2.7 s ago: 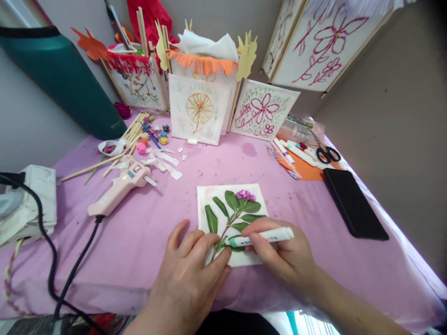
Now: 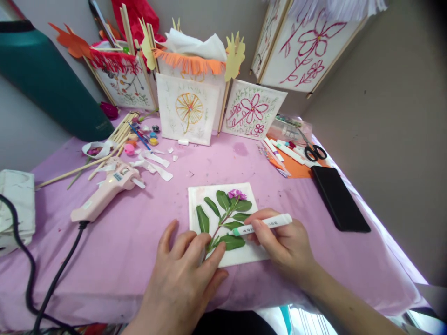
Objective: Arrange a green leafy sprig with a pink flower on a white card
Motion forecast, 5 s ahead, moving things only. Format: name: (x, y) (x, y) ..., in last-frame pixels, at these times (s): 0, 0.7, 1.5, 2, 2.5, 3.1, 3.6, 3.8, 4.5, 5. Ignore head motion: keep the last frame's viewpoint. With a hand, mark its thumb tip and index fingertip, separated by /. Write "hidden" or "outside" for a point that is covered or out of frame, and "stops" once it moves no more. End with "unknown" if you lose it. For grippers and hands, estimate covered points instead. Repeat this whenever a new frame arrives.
white marker with green tip: (262, 224) (275, 228) (288, 247) (286, 255) (275, 259) (264, 264) (258, 272) (255, 278) (248, 292) (247, 300)
left hand: (221, 259)/(228, 246) (221, 261)/(228, 246) (223, 262)/(229, 247) (222, 263)/(228, 247) (223, 263)/(229, 248) (201, 247)/(223, 254) (201, 245)/(224, 254) (201, 244)/(221, 255) (202, 250)/(218, 258) (205, 249)/(215, 259)
right hand: (254, 221)/(247, 231) (268, 223)/(260, 231) (278, 240)/(270, 245) (275, 248)/(266, 252) (265, 252)/(257, 255) (255, 257)/(247, 262) (245, 265)/(236, 266) (244, 268)/(233, 267) (235, 284)/(226, 281) (234, 297)/(223, 295)

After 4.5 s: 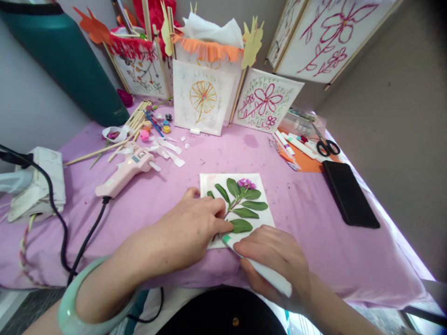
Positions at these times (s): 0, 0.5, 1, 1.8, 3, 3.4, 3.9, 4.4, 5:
white marker with green tip: (257, 265) (255, 272) (295, 261) (304, 214) (271, 205) (275, 205) (283, 206) (291, 209) (303, 220)
left hand: (212, 230)/(227, 238) (215, 229)/(224, 239) (214, 225)/(234, 235) (266, 249)/(252, 223) (260, 245)/(252, 222) stops
right hand: (244, 259)/(236, 255) (243, 270)/(234, 266) (284, 260)/(274, 253) (292, 210)/(284, 208) (265, 203)/(256, 204) (269, 201)/(261, 204) (276, 202)/(267, 206) (282, 206)/(273, 207) (293, 215)/(284, 216)

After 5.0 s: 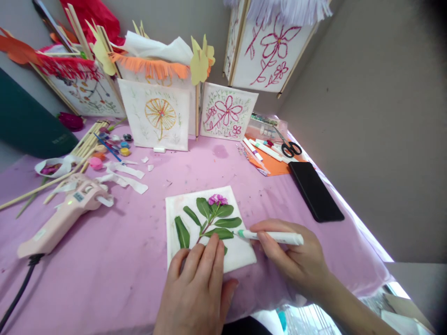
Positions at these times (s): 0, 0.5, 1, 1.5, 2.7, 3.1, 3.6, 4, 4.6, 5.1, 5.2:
white marker with green tip: (270, 237) (271, 245) (262, 247) (258, 245) (240, 251) (234, 257) (229, 263) (238, 268) (236, 215) (230, 218) (236, 213)
left hand: (233, 273)/(225, 245) (233, 273)/(224, 245) (231, 273)/(225, 245) (228, 274)/(225, 254) (230, 276)/(227, 255) (228, 277)/(226, 260) (227, 276)/(224, 269) (227, 275)/(225, 263) (228, 277)/(225, 258) stops
right hand: (261, 233)/(253, 236) (262, 242)/(254, 242) (255, 243)/(246, 244) (251, 242)/(242, 243) (232, 247)/(223, 246) (225, 255)/(216, 251) (219, 262)/(211, 255) (229, 262)/(218, 257) (227, 212)/(222, 221) (223, 216)/(219, 225) (227, 212)/(222, 220)

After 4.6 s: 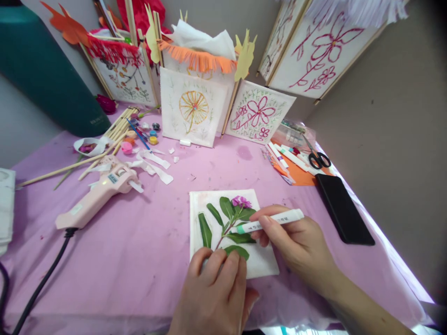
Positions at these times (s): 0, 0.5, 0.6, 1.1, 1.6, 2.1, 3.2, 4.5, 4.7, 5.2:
white marker with green tip: (270, 221) (263, 223) (271, 220) (276, 213) (256, 202) stops
small narrow green leaf: (215, 214) (215, 214) (215, 214) (215, 214) (218, 217) (221, 220) (217, 218) hidden hidden (216, 223)
left hand: (253, 284)/(249, 263) (253, 285)/(249, 263) (253, 285)/(249, 263) (212, 232)/(217, 219) (210, 207)/(216, 208) (214, 212)/(218, 218) (214, 215)/(208, 224) (216, 221)/(216, 232) (219, 220)/(216, 234) (213, 215)/(209, 216)
right hand: (261, 217)/(252, 225) (255, 220)/(248, 228) (261, 217)/(253, 224) (267, 210)/(257, 214) (255, 210)/(243, 191) (255, 207)/(241, 192) (251, 204)/(240, 193) stops

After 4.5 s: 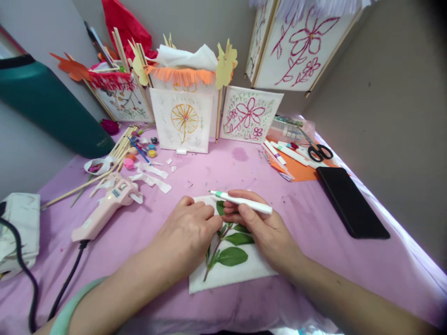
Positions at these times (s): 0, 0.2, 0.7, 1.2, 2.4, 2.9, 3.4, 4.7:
white marker with green tip: (242, 202) (242, 201) (242, 202) (242, 202) (241, 203) (258, 208) (244, 218) (251, 212)
left hand: (212, 225)/(213, 235) (213, 224)/(213, 237) (209, 219)/(206, 221) (202, 224)/(209, 225) (226, 264)/(231, 242) (227, 265)/(229, 241) (228, 266)/(229, 243) (227, 266)/(229, 245)
right hand: (240, 204)/(230, 196) (240, 204)/(230, 196) (240, 204)/(229, 196) (240, 204)/(229, 196) (238, 204)/(228, 197) (252, 207)/(240, 210) (237, 217)/(229, 225) (243, 210)/(238, 220)

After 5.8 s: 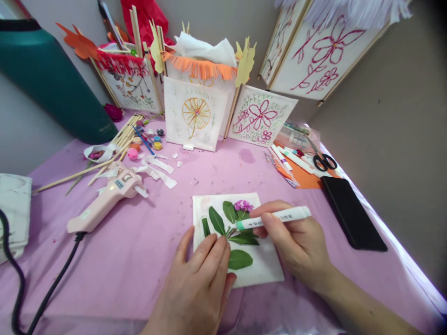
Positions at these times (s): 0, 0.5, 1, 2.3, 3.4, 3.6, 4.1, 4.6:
white marker with green tip: (273, 219) (259, 220) (264, 216) (250, 204) (243, 196) (243, 196) (238, 193) (232, 190)
left hand: (234, 269)/(236, 247) (234, 269)/(236, 247) (234, 270)/(236, 245) (230, 269)/(235, 246) (234, 261)/(233, 236) (234, 254)/(226, 228) (230, 252)/(226, 226) (229, 252)/(225, 226)
right hand: (262, 214)/(252, 219) (250, 218)/(243, 225) (256, 214)/(247, 220) (242, 202)/(238, 213) (236, 195)/(233, 207) (236, 195)/(233, 206) (232, 191)/(230, 204) (225, 189)/(223, 203)

